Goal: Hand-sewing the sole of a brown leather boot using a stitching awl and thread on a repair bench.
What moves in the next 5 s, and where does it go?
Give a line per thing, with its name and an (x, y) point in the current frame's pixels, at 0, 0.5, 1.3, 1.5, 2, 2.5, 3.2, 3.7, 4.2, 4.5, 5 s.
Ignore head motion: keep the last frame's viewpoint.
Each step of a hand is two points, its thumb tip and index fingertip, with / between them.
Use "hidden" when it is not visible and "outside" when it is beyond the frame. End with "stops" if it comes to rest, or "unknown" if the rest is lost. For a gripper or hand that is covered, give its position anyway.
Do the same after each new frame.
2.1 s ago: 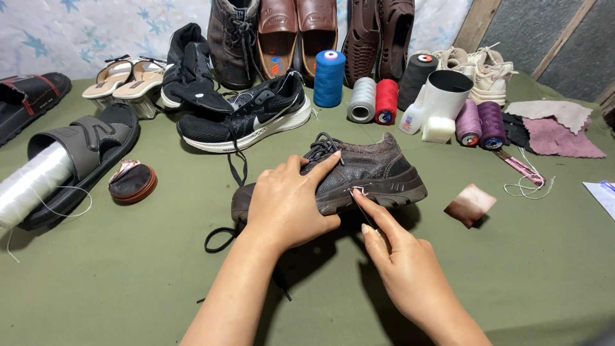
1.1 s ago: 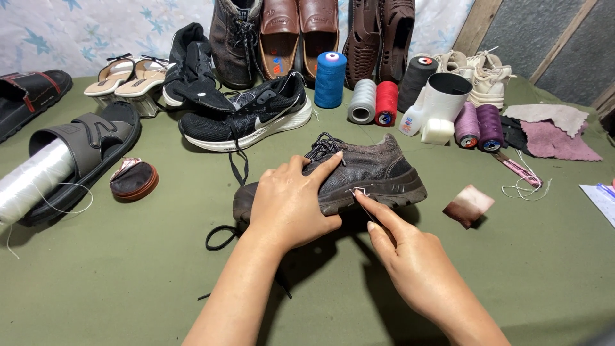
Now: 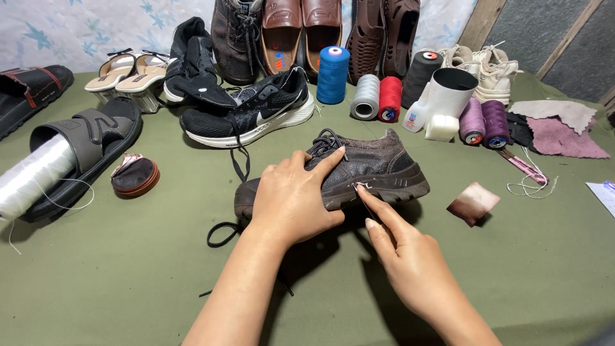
wooden-handled stitching awl: (382, 228) (376, 230) (376, 228) (375, 230) (378, 229) (373, 216) (401, 209) (381, 229) (382, 230) stops
right hand: (372, 226)/(358, 190) (363, 225)/(357, 190) (364, 224)/(358, 187) (364, 226)/(360, 185) (368, 225)/(363, 184) (361, 211)/(362, 169) (390, 206)/(383, 165) (369, 226)/(353, 191) (372, 229)/(355, 196) stops

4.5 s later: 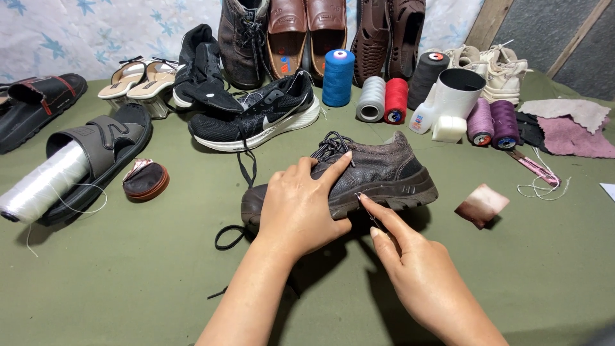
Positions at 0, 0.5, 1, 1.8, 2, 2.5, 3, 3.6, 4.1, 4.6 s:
wooden-handled stitching awl: (387, 235) (386, 237) (376, 240) (386, 238) (388, 239) (380, 243) (377, 241) (387, 244) (388, 243) (374, 241)
right hand: (378, 235)/(361, 201) (375, 237)/(362, 202) (367, 237)/(361, 199) (376, 238)/(361, 202) (378, 239)/(361, 205) (369, 239)/(361, 201) (366, 240)/(362, 200) (374, 242)/(374, 235) (375, 241)/(369, 234) (366, 234)/(363, 253)

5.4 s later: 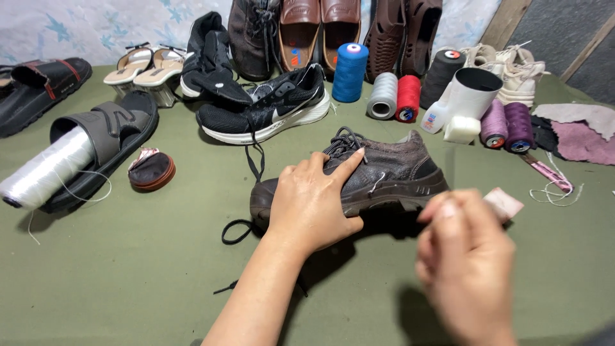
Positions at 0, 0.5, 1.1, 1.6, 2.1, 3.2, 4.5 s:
wooden-handled stitching awl: (452, 216) (392, 236) (395, 235) (400, 237) (394, 234) (391, 221) (420, 221)
short white thread: (377, 183) (375, 186) (376, 186) (380, 194) (379, 190) (378, 197) (367, 249)
right hand: (444, 204)/(427, 223) (389, 239)/(395, 262) (391, 237)/(396, 258) (394, 238)/(402, 259) (388, 235)/(394, 255) (385, 219)/(382, 239) (406, 211)/(394, 220)

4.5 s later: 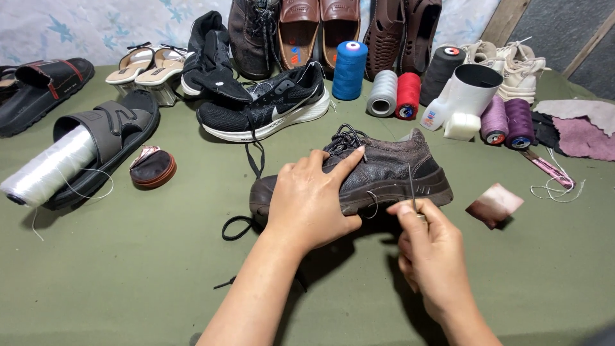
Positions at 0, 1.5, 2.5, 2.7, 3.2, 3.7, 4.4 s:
brown leather boot: (360, 177) (363, 215) (369, 195) (367, 195) (359, 182) (343, 184) (386, 218)
wooden-handled stitching awl: (418, 216) (464, 243) (475, 233) (475, 232) (469, 223) (461, 215) (448, 220)
left hand: (357, 219)/(362, 150) (355, 289)/(335, 172) (344, 232)/(314, 185) (342, 232)/(309, 182) (429, 214)/(412, 219) (414, 188)/(416, 183) (388, 197)/(368, 200)
right hand: (404, 207)/(392, 216) (479, 203)/(457, 222) (431, 229)/(467, 211) (430, 231)/(467, 216) (434, 213)/(464, 215) (422, 205)/(452, 208) (416, 216)/(439, 217)

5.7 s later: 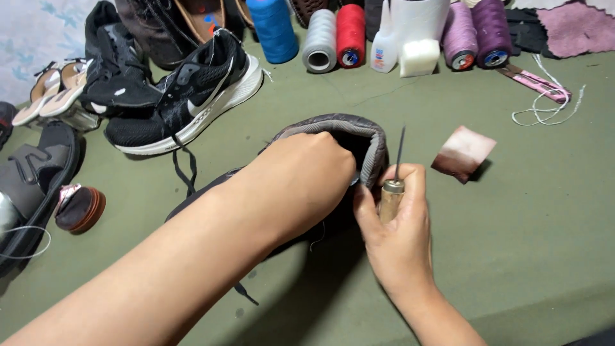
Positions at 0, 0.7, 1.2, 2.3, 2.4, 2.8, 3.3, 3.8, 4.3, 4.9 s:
brown leather boot: (307, 192) (282, 182) (282, 182) (281, 177) (279, 177) (282, 176) (282, 164) (279, 161) (275, 159) (274, 166)
wooden-handled stitching awl: (391, 195) (384, 198) (391, 181) (387, 188) stops
short white thread: (319, 235) (319, 235) (319, 235) (302, 220) (300, 219) (299, 220) (289, 210) (294, 194) (283, 199) (297, 211)
left hand: (324, 180)/(326, 189) (276, 199)/(297, 178) (276, 221)/(217, 155) (291, 168)/(240, 145) (291, 168)/(237, 146) (291, 168)/(237, 142) (295, 156)/(237, 124) (289, 136)/(244, 133) (287, 130)/(244, 128) (289, 141)/(246, 131)
right hand: (361, 188)/(385, 189) (364, 180)/(380, 186) (373, 201)/(421, 148) (301, 224)/(294, 242) (302, 224)/(295, 244) (300, 225)/(297, 243) (292, 217)/(283, 225) (302, 190)/(290, 212) (291, 176)/(289, 203) (325, 192)/(334, 215)

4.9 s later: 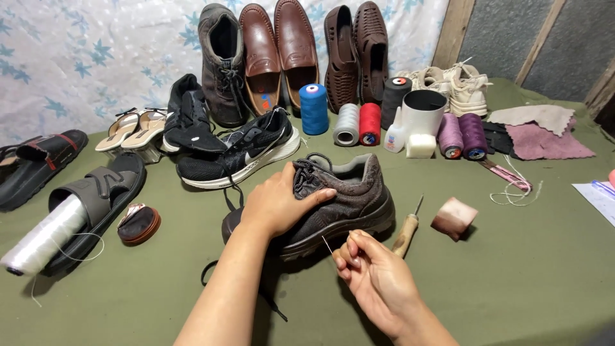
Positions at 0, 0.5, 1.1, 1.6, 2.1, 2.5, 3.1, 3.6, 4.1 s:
brown leather boot: (315, 210) (316, 208) (319, 212) (320, 214) (321, 223) (315, 224) (317, 215) (330, 220) (327, 217)
short white thread: (329, 247) (432, 296) (564, 227) hidden hidden hidden hidden hidden hidden
loose tangle of white thread: (514, 190) (514, 190) (519, 192) (512, 194) (491, 199) stops
left hand: (333, 192)/(295, 181) (333, 186)/(294, 175) (337, 190)/(296, 176) (338, 193)/(297, 179) (340, 219)/(297, 188) (309, 272)/(292, 201) (304, 247)/(290, 197) (299, 215)/(286, 199) (308, 218)/(277, 192)
right hand: (353, 235)/(359, 253) (465, 243)/(488, 271) (529, 192)/(541, 182) unknown

